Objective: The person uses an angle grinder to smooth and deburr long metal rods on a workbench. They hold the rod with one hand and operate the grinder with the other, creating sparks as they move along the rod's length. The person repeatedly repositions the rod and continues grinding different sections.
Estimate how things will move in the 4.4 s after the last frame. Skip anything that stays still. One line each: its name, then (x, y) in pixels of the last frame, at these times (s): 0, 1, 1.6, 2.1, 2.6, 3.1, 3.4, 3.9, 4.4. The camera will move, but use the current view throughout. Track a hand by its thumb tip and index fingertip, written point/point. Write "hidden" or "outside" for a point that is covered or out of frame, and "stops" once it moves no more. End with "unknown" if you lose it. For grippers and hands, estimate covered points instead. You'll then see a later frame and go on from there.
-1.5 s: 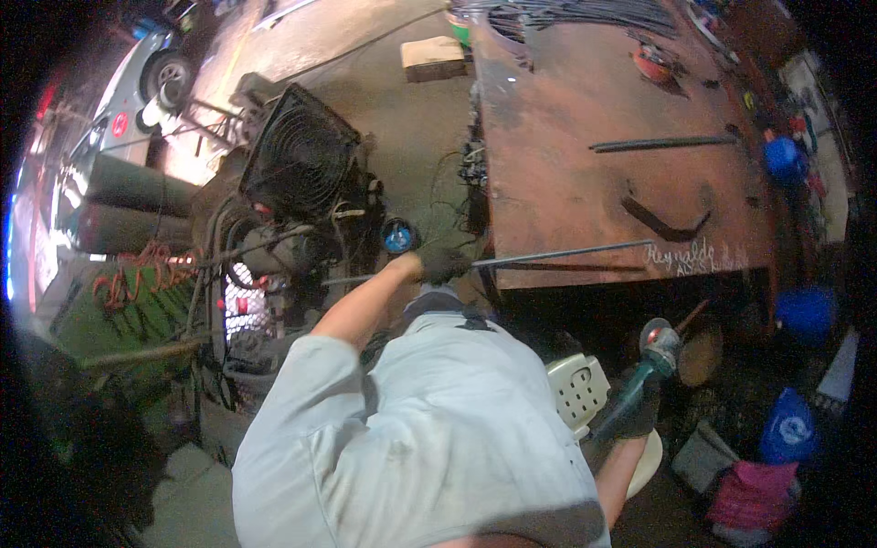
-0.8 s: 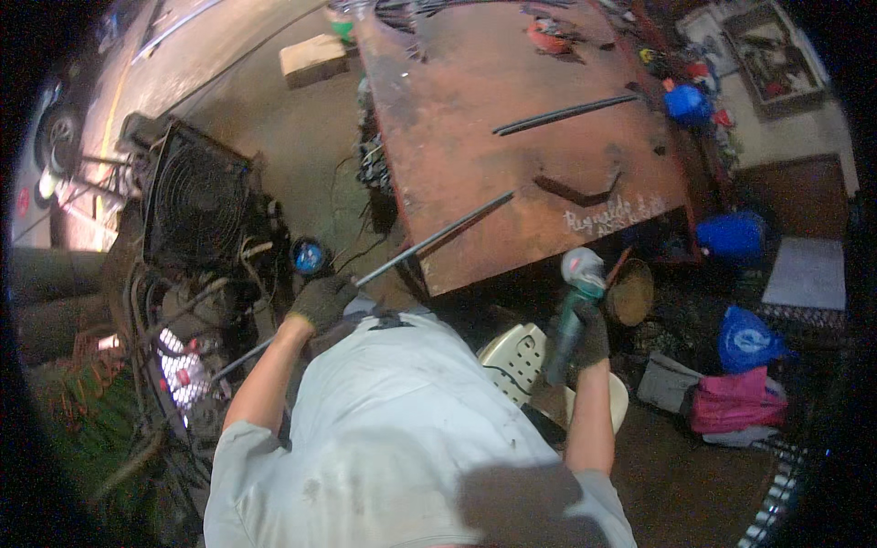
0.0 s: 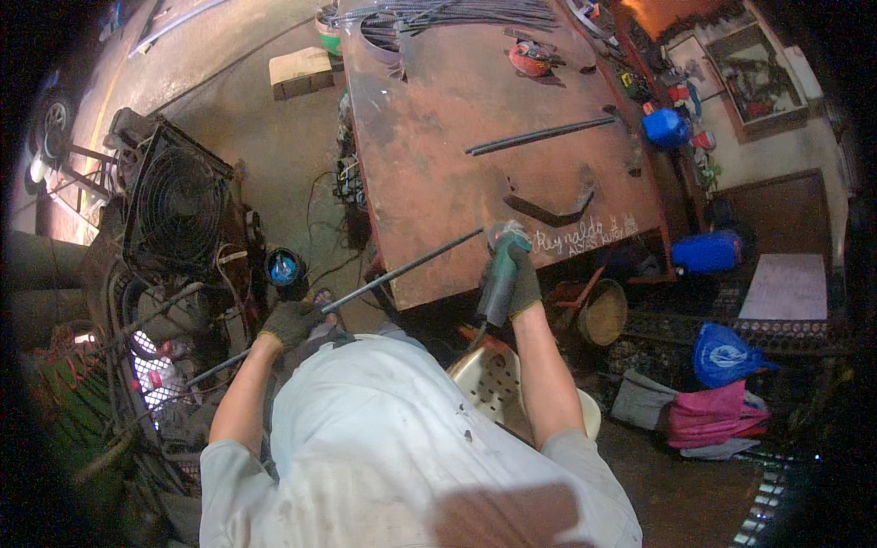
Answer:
green angle grinder: (502, 274) (532, 268) (517, 270) (506, 282) stops
long metal rod: (337, 303) (362, 301) (340, 312) stops
left hand: (325, 314)/(321, 313) (343, 318)/(340, 299) (334, 319)/(330, 307) (324, 328)/(331, 324) (330, 322)/(331, 322) (330, 321)/(333, 316) (329, 314)/(329, 309) (331, 313)/(327, 319) (329, 314)/(324, 309)
right hand: (515, 243)/(497, 250) (507, 236)/(496, 245) (534, 238)/(513, 239) (519, 255)/(498, 258) (516, 250)/(495, 258) (516, 249)/(496, 253) stops

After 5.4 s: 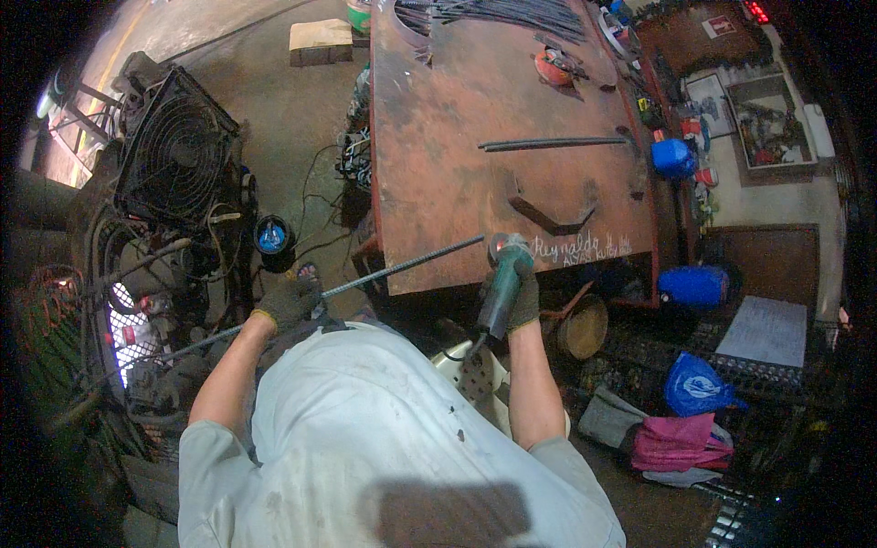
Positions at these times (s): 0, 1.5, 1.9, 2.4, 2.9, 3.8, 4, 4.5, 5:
left hand: (316, 292)/(316, 281) (315, 290)/(317, 284) (317, 290)/(316, 291) (318, 293)/(314, 290) (316, 293)/(314, 293) (316, 294)/(314, 299) (317, 290)/(314, 288) (318, 293)/(316, 287) (318, 293)/(315, 276)

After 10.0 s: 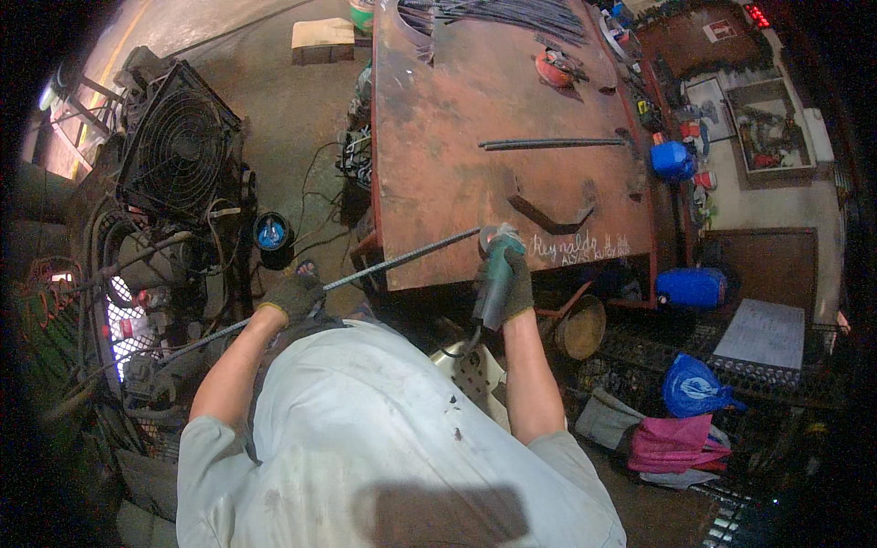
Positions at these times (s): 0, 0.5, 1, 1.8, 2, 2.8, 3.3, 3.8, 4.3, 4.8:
green angle grinder: (496, 277) (495, 273) (495, 265) (492, 279) (493, 274) (496, 277) (502, 283) (526, 302) (520, 346) (522, 346)
long metal rod: (327, 286) (328, 288) (328, 287) (327, 288) (326, 289) (325, 285) (334, 290) (332, 190) (293, 93) (357, 176)
left hand: (319, 287)/(313, 271) (320, 285)/(313, 277) (323, 288)/(311, 279) (318, 290)/(311, 285) (320, 293)/(314, 282) (318, 285)/(310, 275) (330, 295)/(327, 287) (314, 230)/(309, 219) (331, 142)/(330, 130) (366, 179)/(378, 155)
right hand: (514, 250)/(491, 248) (513, 243)/(493, 242) (510, 237)/(491, 241) (512, 249)/(490, 246) (512, 245)/(491, 243) (516, 249)/(495, 242) (527, 251)/(512, 251) (543, 292)/(530, 287) (543, 337)/(525, 330) (548, 339)/(526, 327)

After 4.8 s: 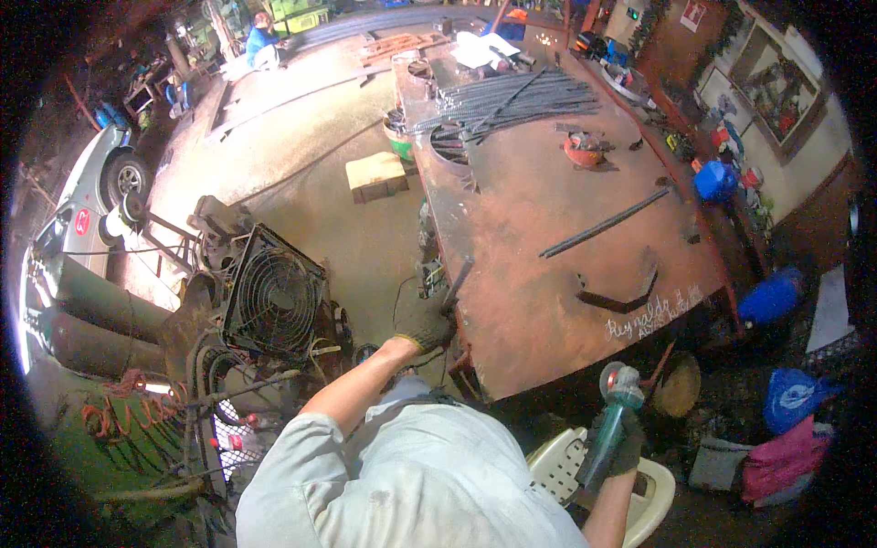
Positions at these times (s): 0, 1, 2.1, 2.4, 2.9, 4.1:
green angle grinder: (610, 425) (539, 380) (554, 393) stops
long metal rod: (441, 310) (462, 334) (471, 343) stops
left hand: (449, 311)/(455, 288) (480, 343)/(479, 327) (482, 360)/(492, 323) (481, 357)/(491, 323) (485, 356)/(487, 331) (482, 356)/(476, 341)
right hand: (632, 412)/(612, 407) (556, 364)/(528, 360) (567, 371)/(541, 376) (570, 374)/(540, 378) stops

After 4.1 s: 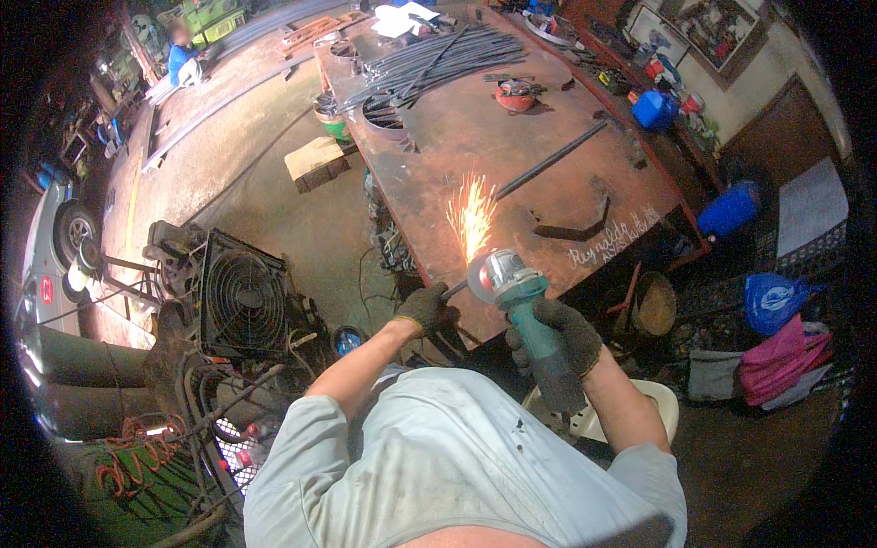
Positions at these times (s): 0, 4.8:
long metal rod: (550, 160) (575, 145)
left hand: (454, 310)/(445, 297) (504, 192)/(495, 192)

